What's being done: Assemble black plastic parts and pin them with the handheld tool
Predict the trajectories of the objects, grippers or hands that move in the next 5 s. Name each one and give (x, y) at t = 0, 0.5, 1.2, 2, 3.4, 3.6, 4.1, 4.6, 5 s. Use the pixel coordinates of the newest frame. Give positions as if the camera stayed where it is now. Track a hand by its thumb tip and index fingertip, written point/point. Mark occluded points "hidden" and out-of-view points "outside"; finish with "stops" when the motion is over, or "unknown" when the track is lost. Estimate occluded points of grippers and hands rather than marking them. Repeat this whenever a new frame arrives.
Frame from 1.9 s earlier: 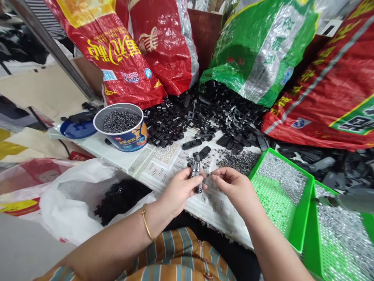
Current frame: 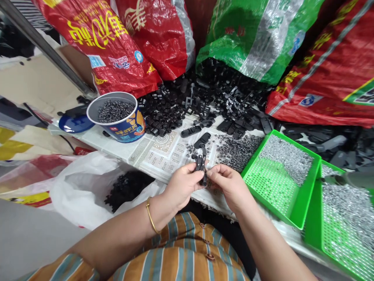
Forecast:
black cross-shaped plastic assembly with round tabs: (201, 166) (200, 165) (224, 177) (228, 178) (218, 186) (219, 185) (222, 187) stops
flat black plastic plate: (191, 131) (191, 131) (191, 131) (204, 167) (205, 181) stops
left hand: (208, 173)/(209, 165) (207, 174)/(208, 165) (196, 142)/(200, 139) (210, 176)/(213, 161) (211, 175)/(212, 174) (212, 177)/(211, 173) (214, 179)/(215, 175) stops
right hand: (207, 172)/(212, 177) (209, 174)/(214, 179) (219, 167)/(220, 168) (226, 171)/(222, 170) (214, 172)/(211, 177) (213, 172)/(210, 175) (215, 173)/(215, 179) stops

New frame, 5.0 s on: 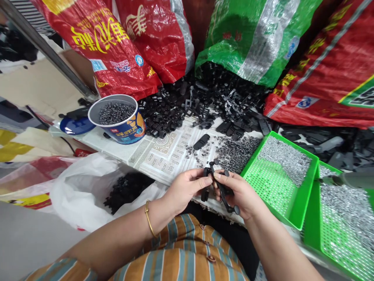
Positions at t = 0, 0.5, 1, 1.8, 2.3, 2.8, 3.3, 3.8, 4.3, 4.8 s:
black cross-shaped plastic assembly with round tabs: (221, 187) (212, 181) (211, 181) (211, 179) (212, 179) (210, 176) (210, 175) (210, 174) (210, 173) (211, 177)
flat black plastic plate: (205, 183) (204, 179) (204, 177) (203, 175) (205, 173) (198, 165) (198, 164) (198, 164) (200, 165) (204, 172)
left hand: (213, 180)/(216, 177) (209, 170)/(212, 171) (211, 170)/(213, 171) (210, 169)/(212, 169) (215, 175)/(217, 168) (211, 174)/(209, 161) (211, 174)/(207, 161) (212, 173)/(206, 159) (212, 173)/(207, 155) (213, 180)/(213, 164)
right hand: (214, 174)/(214, 180) (208, 174)/(211, 172) (209, 174)/(213, 174) (208, 174)/(215, 173) (209, 173)/(215, 174) (215, 185)/(216, 181) (208, 182)/(212, 182) (208, 182)/(213, 182) (218, 170)/(216, 170) (212, 172)/(215, 174)

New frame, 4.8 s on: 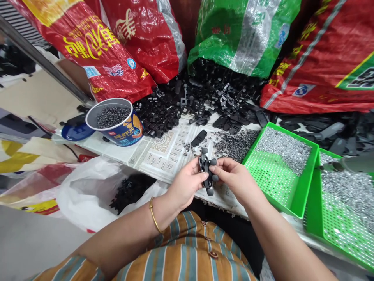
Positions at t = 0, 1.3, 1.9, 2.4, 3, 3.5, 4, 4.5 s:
black cross-shaped plastic assembly with round tabs: (208, 171) (218, 173) (216, 179) (222, 181) (226, 167) (215, 172) (200, 165) (189, 164)
flat black plastic plate: (202, 167) (199, 165) (198, 165) (196, 166) (191, 153) stops
left hand: (210, 174)/(210, 158) (203, 161)/(202, 155) (205, 163)/(201, 152) (201, 163)/(200, 152) (223, 188)/(223, 165) (219, 177)/(221, 173) (201, 171)/(205, 173) (190, 160)/(193, 165)
right hand: (209, 166)/(213, 168) (216, 169)/(217, 170) (206, 179)/(209, 181) (216, 169)/(219, 174) (219, 161)/(221, 165) (217, 165)/(218, 163) (197, 172)/(202, 169) (207, 155)/(208, 154)

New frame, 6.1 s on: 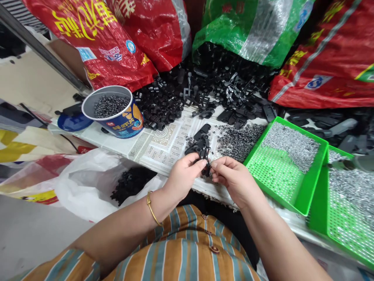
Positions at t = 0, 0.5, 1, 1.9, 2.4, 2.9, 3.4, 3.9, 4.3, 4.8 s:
black cross-shaped plastic assembly with round tabs: (205, 158) (204, 159) (204, 162) (217, 170) (225, 166) (224, 177) (227, 176) (223, 175) (219, 180) (223, 179)
flat black plastic plate: (193, 148) (193, 148) (193, 148) (193, 148) (193, 148) (193, 148) (204, 143) (206, 161) (201, 156) (209, 170)
left hand: (208, 163)/(206, 164) (211, 168)/(210, 164) (210, 167)/(210, 160) (216, 178)/(219, 169) (211, 160)/(209, 154) (208, 155)/(210, 148) (201, 146)/(207, 143) (218, 164)/(210, 150) (212, 161)/(207, 149) (213, 162)/(218, 160)
right hand: (211, 163)/(214, 167) (209, 164)/(213, 168) (212, 165)/(215, 169) (219, 162)/(208, 161) (219, 161)/(220, 161) (218, 166)/(216, 168) (224, 165)/(219, 166) (222, 163)/(218, 162) (217, 168)/(215, 170) (219, 165)/(214, 166)

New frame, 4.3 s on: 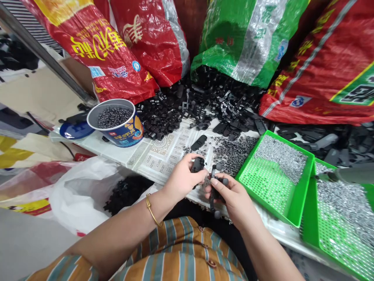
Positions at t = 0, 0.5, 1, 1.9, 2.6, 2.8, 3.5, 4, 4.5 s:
black cross-shaped plastic assembly with round tabs: (214, 190) (218, 189) (219, 189) (212, 186) (216, 185) (213, 183) stops
flat black plastic plate: (197, 166) (204, 180) (206, 178) (206, 181) (206, 180) (205, 179) stops
left hand: (207, 171)/(203, 159) (208, 172)/(213, 171) (212, 178)/(212, 177) (212, 175)/(211, 173) (212, 172)/(208, 171) stops

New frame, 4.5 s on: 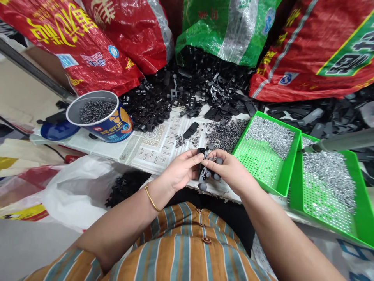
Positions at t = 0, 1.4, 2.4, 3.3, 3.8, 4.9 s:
black cross-shaped plastic assembly with round tabs: (205, 168) (204, 158) (204, 163) (191, 163) (180, 155) (184, 150)
flat black plastic plate: (200, 162) (195, 152) (199, 157) (186, 156) (174, 150) (178, 149)
flat black plastic plate: (191, 130) (191, 130) (191, 130) (191, 130) hidden (192, 159)
left hand: (205, 156)/(203, 154) (204, 163)/(200, 143) (206, 167)/(201, 145) (192, 163)/(188, 146) (181, 157)/(175, 144) (188, 154)/(177, 141)
right hand: (203, 160)/(207, 161) (205, 171)/(207, 167) (205, 158)/(210, 159) (193, 155)/(192, 153) (193, 126)/(184, 125) (199, 163)/(202, 155)

